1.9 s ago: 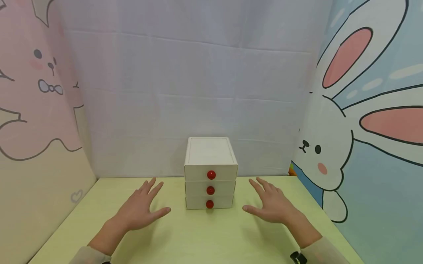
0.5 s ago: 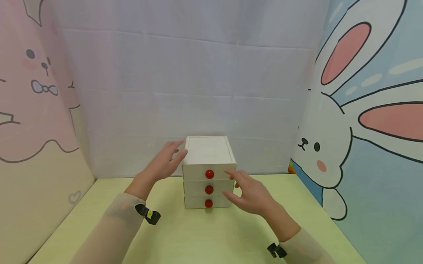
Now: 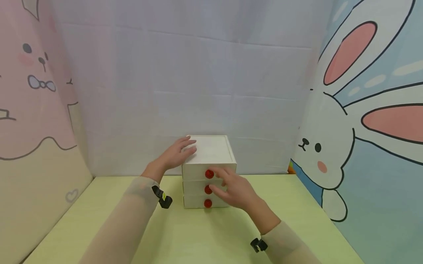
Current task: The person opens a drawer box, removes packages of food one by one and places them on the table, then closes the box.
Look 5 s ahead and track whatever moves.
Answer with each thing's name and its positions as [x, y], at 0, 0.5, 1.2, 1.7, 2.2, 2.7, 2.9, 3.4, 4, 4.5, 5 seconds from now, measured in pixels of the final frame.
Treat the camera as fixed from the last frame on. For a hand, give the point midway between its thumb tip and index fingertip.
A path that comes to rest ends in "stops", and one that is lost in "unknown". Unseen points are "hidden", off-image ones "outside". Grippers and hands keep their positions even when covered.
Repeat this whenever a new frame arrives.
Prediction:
right hand: [209, 178] [205, 177] [204, 176] [204, 176] [204, 177] [204, 178] [204, 179] [204, 180] [204, 181] [204, 184] [204, 186]

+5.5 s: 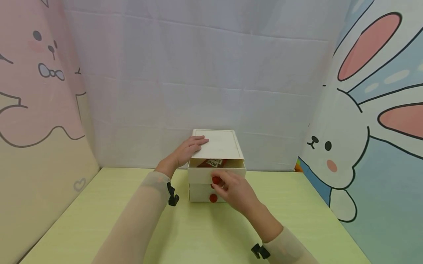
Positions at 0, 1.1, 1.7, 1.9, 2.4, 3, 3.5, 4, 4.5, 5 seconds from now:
white drawer with red knob: [217, 174] [216, 177] [216, 178] [217, 180] [217, 181] [218, 183] [218, 184] [218, 186] [218, 188] [218, 190]
right hand: [211, 182] [211, 186] [211, 189] [211, 190] [212, 192] [213, 195] [213, 198] [214, 202] [214, 205] [214, 208]

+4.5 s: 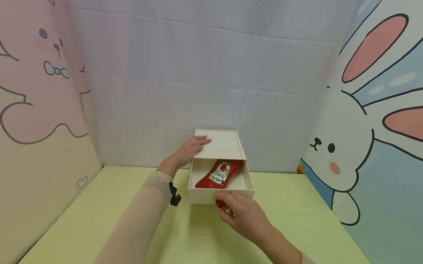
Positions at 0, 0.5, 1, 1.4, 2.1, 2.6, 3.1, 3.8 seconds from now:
red Heinz ketchup pouch: [221, 174] [221, 174] [221, 174] [221, 174] [221, 174] [221, 174] [221, 174] [222, 183]
right hand: [216, 205] [216, 208] [215, 214] [216, 217] [216, 219] [223, 191] [224, 175] [218, 187]

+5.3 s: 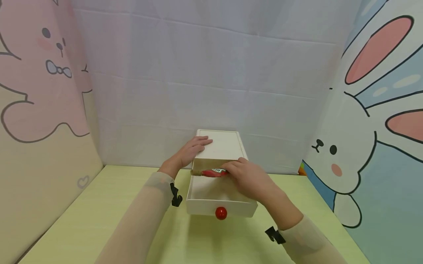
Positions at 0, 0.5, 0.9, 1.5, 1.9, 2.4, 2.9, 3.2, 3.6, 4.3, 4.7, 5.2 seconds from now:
red Heinz ketchup pouch: [219, 172] [221, 166] [230, 156] [271, 137] [291, 141] [292, 154] [285, 171] [283, 176] [280, 180] stops
right hand: [223, 174] [227, 169] [235, 158] [274, 137] [297, 138] [299, 152] [291, 169] [286, 175] [281, 179] [280, 185] [274, 178] [264, 164]

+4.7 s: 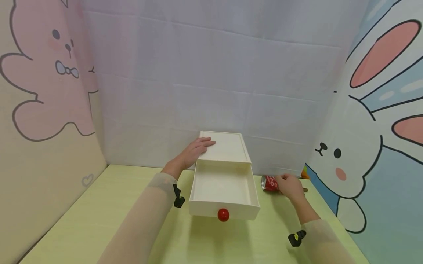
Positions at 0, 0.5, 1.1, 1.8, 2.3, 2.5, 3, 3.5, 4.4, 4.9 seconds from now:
white drawer with red knob: [224, 195] [224, 195] [224, 195] [224, 195] [224, 195] [223, 195] [224, 193] [223, 190] [223, 183] [223, 181]
right hand: [277, 181] [267, 166] [255, 171] [225, 206] [216, 221] [215, 221] [216, 216] [215, 210] [215, 197] [215, 192]

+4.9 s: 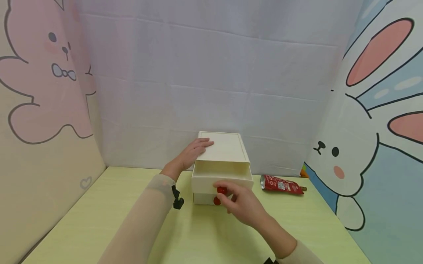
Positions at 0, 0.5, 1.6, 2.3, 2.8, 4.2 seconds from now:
white drawer with red knob: [222, 181] [221, 178] [220, 172] stops
right hand: [214, 192] [212, 188] [213, 177] [213, 174] [213, 173] [213, 189]

